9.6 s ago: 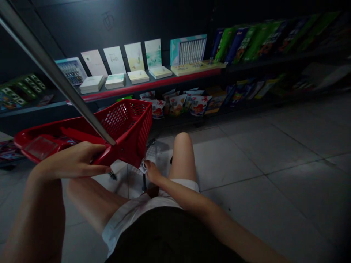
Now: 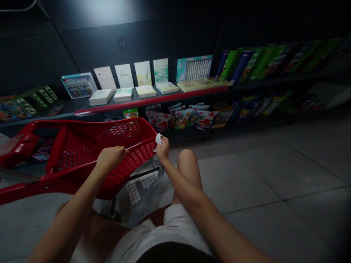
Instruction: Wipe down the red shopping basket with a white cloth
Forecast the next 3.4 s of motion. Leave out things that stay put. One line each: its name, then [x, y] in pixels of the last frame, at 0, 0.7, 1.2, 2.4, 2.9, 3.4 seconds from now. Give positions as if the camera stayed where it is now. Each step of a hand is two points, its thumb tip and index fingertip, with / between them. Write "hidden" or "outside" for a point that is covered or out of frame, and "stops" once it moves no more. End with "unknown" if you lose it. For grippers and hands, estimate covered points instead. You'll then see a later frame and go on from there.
red shopping basket cart: [96, 155] [94, 156] [96, 154] [91, 150] [93, 152] [90, 154]
white cloth: [159, 140] [151, 139] [154, 150] [150, 138] [148, 164] [156, 148]
left hand: [128, 152]/[122, 154] [129, 155]/[121, 159] [119, 164]/[109, 168] [109, 163]/[98, 166] [154, 176]/[142, 174] [152, 172]/[143, 172]
right hand: [157, 142]/[157, 137] [156, 140]/[148, 140] [161, 151]/[152, 151] [157, 142]/[149, 138] [152, 167]/[148, 165] [154, 151]/[153, 148]

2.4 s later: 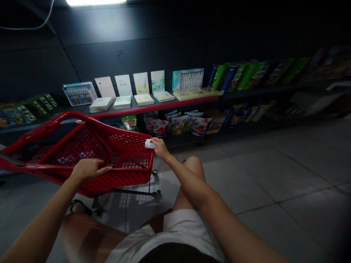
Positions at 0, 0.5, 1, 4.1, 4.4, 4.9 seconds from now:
red shopping basket cart: [93, 155] [96, 157] [93, 159] [91, 163] [92, 161] [95, 166]
white cloth: [150, 143] [148, 168] [155, 152] hidden [147, 147] [151, 164]
left hand: [110, 168]/[99, 171] [154, 179]/[142, 178] [152, 175]/[144, 176] [154, 185]/[141, 180] [152, 181]/[142, 182] [153, 203]/[143, 204]
right hand: [156, 147]/[149, 143] [152, 171]/[148, 169] [153, 156]/[153, 153] unknown

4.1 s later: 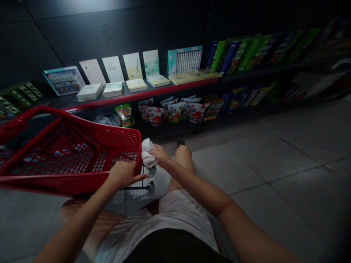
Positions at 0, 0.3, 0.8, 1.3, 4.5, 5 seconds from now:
red shopping basket cart: [77, 155] [78, 153] [82, 158] [97, 161] [126, 158] [125, 160]
white cloth: hidden [139, 137] [143, 153] [140, 147] [119, 103] [103, 117]
left hand: [147, 174]/[134, 170] [144, 170]/[135, 172] [145, 192]/[136, 192] [151, 208]/[142, 206] [95, 177]/[92, 165] [92, 185]/[88, 173]

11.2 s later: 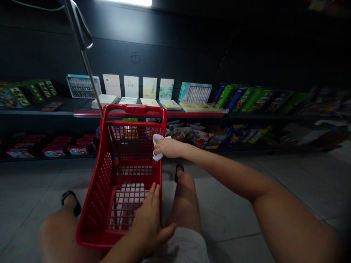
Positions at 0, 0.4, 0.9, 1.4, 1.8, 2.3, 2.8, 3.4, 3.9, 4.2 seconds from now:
red shopping basket cart: [127, 175] [129, 176] [128, 176] [119, 173] [114, 175] [111, 170] [112, 166] [110, 166] [112, 165] [109, 163]
white cloth: [158, 146] [162, 114] [165, 125] [145, 185] [154, 134] [128, 166] [153, 142] [151, 152] [91, 216] [107, 204]
left hand: [168, 222]/[160, 188] [159, 220]/[159, 189] [157, 220]/[157, 191] [141, 220]/[146, 212] [114, 236]/[127, 200] [93, 234]/[108, 197] [118, 193]/[122, 174] [127, 168]/[130, 170] [125, 170]/[121, 178] [121, 171]/[122, 175]
right hand: [160, 159]/[158, 161] [151, 117]/[152, 114] [165, 131]/[161, 131] [151, 195]/[143, 195] [155, 140]/[149, 138] [132, 172]/[124, 170] [151, 151]/[146, 145] [150, 157]/[144, 151] [87, 231]/[82, 224] [110, 214]/[105, 214]

